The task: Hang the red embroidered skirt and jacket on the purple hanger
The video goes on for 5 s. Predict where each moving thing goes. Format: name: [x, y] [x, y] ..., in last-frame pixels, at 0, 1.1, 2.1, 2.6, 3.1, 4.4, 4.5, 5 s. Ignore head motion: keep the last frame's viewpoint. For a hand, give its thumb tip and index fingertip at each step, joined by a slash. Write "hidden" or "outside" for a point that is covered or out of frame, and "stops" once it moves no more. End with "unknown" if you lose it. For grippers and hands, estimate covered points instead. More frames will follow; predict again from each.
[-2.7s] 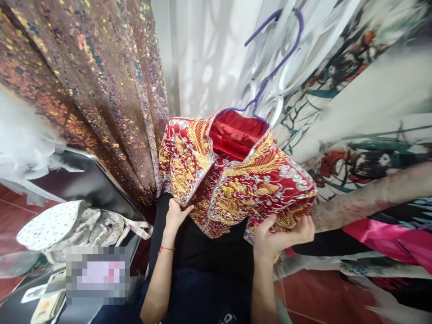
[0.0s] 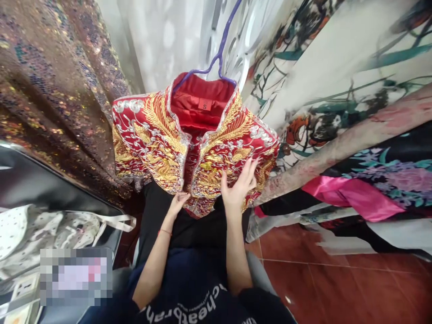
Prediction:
red and gold embroidered jacket: [196, 148] [197, 147] [198, 154] [197, 157] [198, 157] stops
left hand: [186, 189]/[186, 189] [187, 200]/[191, 198] [186, 211]/[183, 212] [188, 214]/[183, 212] [190, 216]/[186, 209] [189, 214]/[186, 213] [189, 215]/[186, 212] [194, 223]/[190, 208]
right hand: [225, 172]/[250, 158] [200, 203]/[196, 202] [193, 213]/[190, 212] [186, 225]/[187, 226] [186, 222]/[187, 227] [189, 221]/[194, 221] [189, 221]/[195, 220] [193, 220]/[200, 218]

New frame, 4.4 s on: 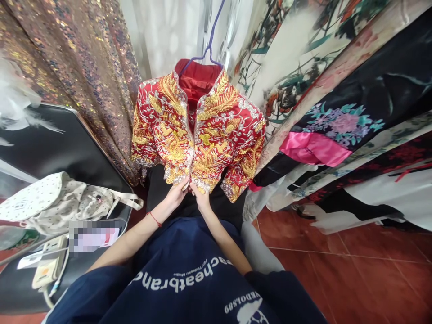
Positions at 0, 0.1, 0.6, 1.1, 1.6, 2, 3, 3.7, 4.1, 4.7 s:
left hand: [190, 177]/[188, 179] [191, 177]/[188, 178] [195, 181]/[191, 174] [191, 181]/[187, 175] [188, 180]/[186, 179] [190, 181]/[188, 180] [194, 187]/[190, 183] [192, 188]/[188, 183] [194, 189]/[185, 189] [197, 164]/[195, 164]
right hand: [190, 183]/[195, 187] [190, 183]/[195, 186] [194, 182]/[200, 185] [190, 183]/[191, 202] [195, 185]/[197, 190] [192, 186]/[191, 181] [198, 169]/[196, 172] [194, 163]/[195, 170] [196, 150]/[195, 153] [193, 134]/[191, 138]

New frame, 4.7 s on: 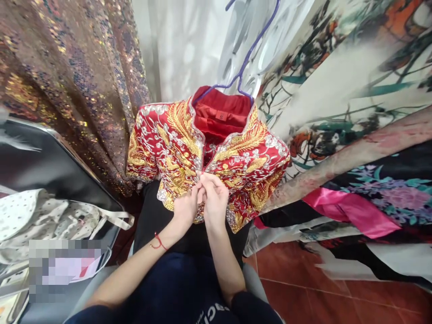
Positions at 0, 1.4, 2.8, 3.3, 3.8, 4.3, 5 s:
red and gold embroidered jacket: [206, 160] [211, 150] [212, 146] [205, 156] [208, 145] [209, 144] [209, 151]
left hand: [200, 195]/[198, 194] [173, 112]/[171, 93] [169, 112]/[167, 108] unknown
right hand: [202, 175]/[198, 175] [261, 140]/[263, 137] [265, 132]/[266, 139] [265, 134]/[265, 140] [258, 144]/[271, 139] [206, 139]/[204, 147] [199, 167]/[197, 179]

